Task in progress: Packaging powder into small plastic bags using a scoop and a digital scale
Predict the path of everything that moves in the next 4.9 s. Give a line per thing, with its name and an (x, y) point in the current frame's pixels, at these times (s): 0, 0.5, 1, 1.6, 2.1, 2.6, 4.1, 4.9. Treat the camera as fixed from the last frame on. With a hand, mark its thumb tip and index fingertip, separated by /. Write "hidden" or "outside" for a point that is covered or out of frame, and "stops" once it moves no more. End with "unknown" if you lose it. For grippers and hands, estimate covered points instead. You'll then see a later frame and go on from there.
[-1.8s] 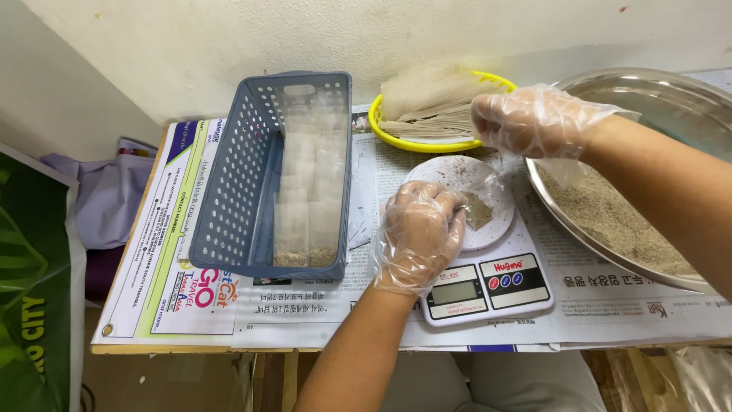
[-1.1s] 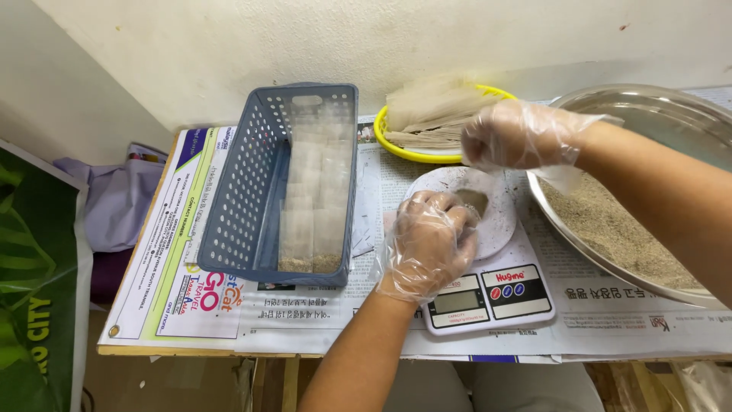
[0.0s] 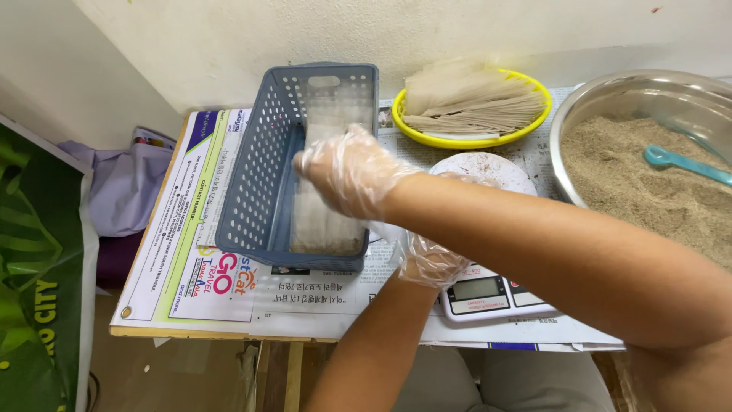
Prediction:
small clear plastic bag: (320, 217) (316, 241) stops
small clear plastic bag: hidden hidden hidden hidden (530, 62) (726, 160) (629, 148) (638, 137)
teal plastic scoop: (684, 164) (684, 164) (684, 164) (684, 164) (684, 164) (684, 164) (684, 164) (702, 138)
left hand: (456, 207)/(459, 206) (463, 212)/(475, 192) (453, 101)/(467, 98) (453, 83)/(449, 89) (522, 50)/(529, 62) outside (620, 138)/(610, 152) (628, 124)/(612, 143)
right hand: (336, 180)/(321, 178) (608, 192)/(600, 166) (631, 206)/(635, 173) (629, 212)/(632, 187) (623, 215)/(629, 192) (697, 166)/(701, 152) (695, 147)/(680, 145) outside/(717, 138)

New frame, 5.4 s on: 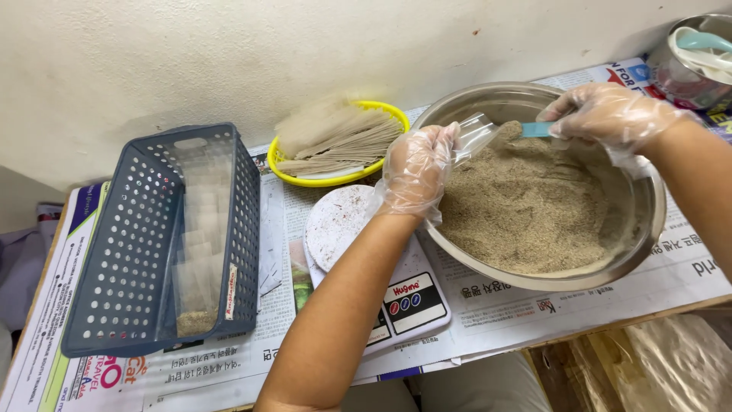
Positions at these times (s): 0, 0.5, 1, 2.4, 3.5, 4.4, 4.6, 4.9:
small clear plastic bag: (471, 137) (501, 138) (501, 156) (504, 171) (491, 141) (348, 222) (361, 224) (375, 227)
teal plastic scoop: (535, 129) (566, 110) (532, 124) (545, 112) (544, 157) stops
left hand: (455, 126)/(456, 155) (481, 127)/(486, 156) (496, 145)/(510, 129) (504, 155)/(517, 132) (474, 128)/(484, 121) (298, 207)/(305, 188) (313, 212)/(323, 196) (332, 224)/(339, 213)
right hand: (556, 133)/(546, 128) (590, 112)/(572, 104) (558, 126)/(548, 114) (574, 104)/(556, 95) (511, 100)/(503, 99) (376, 190)/(357, 172) (390, 190)/(365, 169) (392, 189)/(378, 161)

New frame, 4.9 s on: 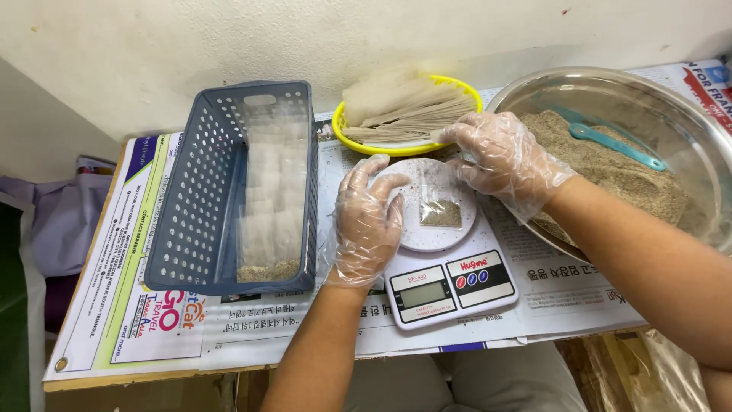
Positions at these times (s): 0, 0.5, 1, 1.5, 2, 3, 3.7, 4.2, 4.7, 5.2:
small clear plastic bag: (439, 201) (440, 201) (447, 202) (440, 186) (245, 189) (259, 247) (275, 248) (269, 251) stops
left hand: (397, 194)/(407, 183) (429, 231)/(419, 174) (426, 225)/(420, 188) (427, 216)/(416, 204) (425, 202)/(413, 182) (374, 211)/(374, 196) (293, 281)/(263, 263) (241, 259)/(219, 227) (396, 104)/(402, 106) (404, 97)/(405, 106)
right hand: (453, 167)/(443, 137) (443, 165)/(448, 151) (436, 167)/(464, 164) (455, 150)/(460, 153) (252, 146)/(278, 147) (475, 110)/(468, 86) (518, 161)/(507, 145) (517, 165)/(507, 150) (524, 159)/(518, 144) (521, 163)/(515, 150)

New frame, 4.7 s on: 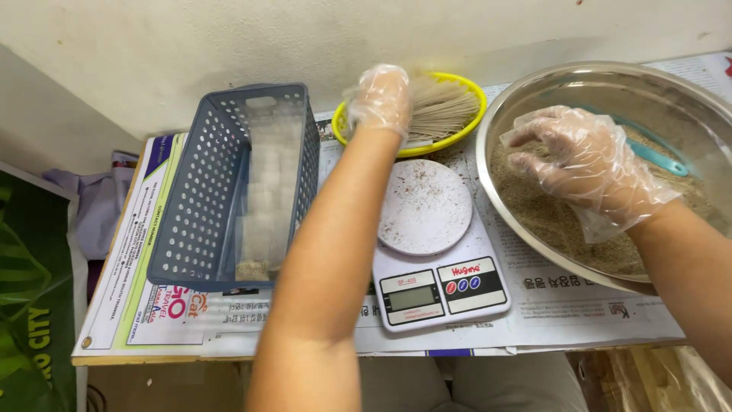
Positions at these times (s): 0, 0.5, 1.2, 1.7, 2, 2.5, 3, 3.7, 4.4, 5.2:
small clear plastic bag: hidden hidden hidden (434, 73) (563, 100) (592, 115) (585, 185) (533, 160) (520, 165) (530, 139)
teal plastic scoop: (652, 157) (652, 157) (652, 157) (652, 157) (652, 157) (652, 157) (652, 157) (652, 157) (618, 112) (626, 119)
left hand: (393, 102)/(399, 103) (398, 95)/(401, 104) (391, 97)/(389, 101) (405, 67)/(428, 67) (553, 95)/(547, 110) (573, 153)/(554, 123) (582, 177)/(581, 153) (523, 162)/(517, 164) (505, 161)/(504, 171) (522, 142)/(514, 157)
right hand: (516, 161)/(513, 145) (511, 165)/(506, 152) (511, 166)/(509, 155) (517, 149)/(518, 117) (553, 137)/(555, 106) (586, 161)/(569, 158) (606, 159)/(602, 170) (635, 138)/(625, 138) (641, 115)/(642, 123) (642, 128)/(623, 122)

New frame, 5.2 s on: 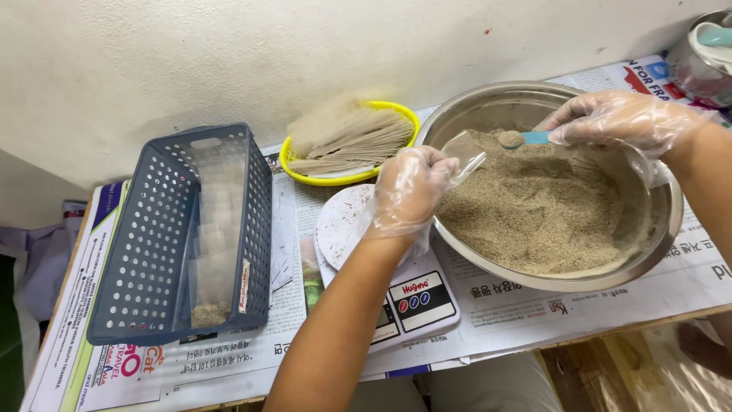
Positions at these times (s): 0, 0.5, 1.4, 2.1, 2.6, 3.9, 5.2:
small clear plastic bag: (462, 158) (506, 157) (502, 164) (506, 164) (503, 162) (492, 152) (387, 210)
teal plastic scoop: (533, 137) (579, 116) (562, 131) (531, 132) (536, 135) (531, 152) (531, 152)
left hand: (456, 162)/(451, 176) (502, 162)/(493, 172) (495, 168)/(500, 158) (497, 157)/(506, 148) (488, 185)/(497, 157) (506, 190)/(510, 169) (337, 215)/(336, 200)
right hand: (558, 140)/(543, 135) (581, 132)/(568, 110) (569, 145)/(550, 126) (568, 115)/(537, 104) (558, 154)/(536, 126) (477, 135)/(481, 133) (400, 180)/(402, 154)

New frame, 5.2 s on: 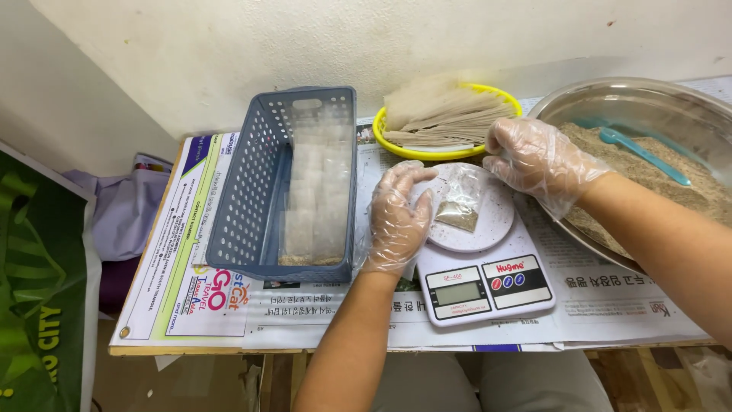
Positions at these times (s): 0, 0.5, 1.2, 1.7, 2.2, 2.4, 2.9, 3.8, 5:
small clear plastic bag: (461, 200) (457, 202) (465, 137) (295, 241) stops
left hand: (430, 193)/(434, 177) (447, 233)/(439, 172) (430, 203)/(429, 165) (435, 202)/(426, 168) (435, 198)/(436, 160) (422, 195)/(432, 161) (435, 117)/(443, 113) (414, 121)/(389, 68) (401, 101)/(398, 98)
right hand: (487, 169)/(493, 145) (470, 177)/(478, 170) (487, 109)/(508, 84) (265, 205)/(273, 216) (341, 187)/(331, 182) (464, 163)/(468, 149) (650, 214)/(666, 162) (645, 217)/(659, 173) (636, 226)/(653, 175)

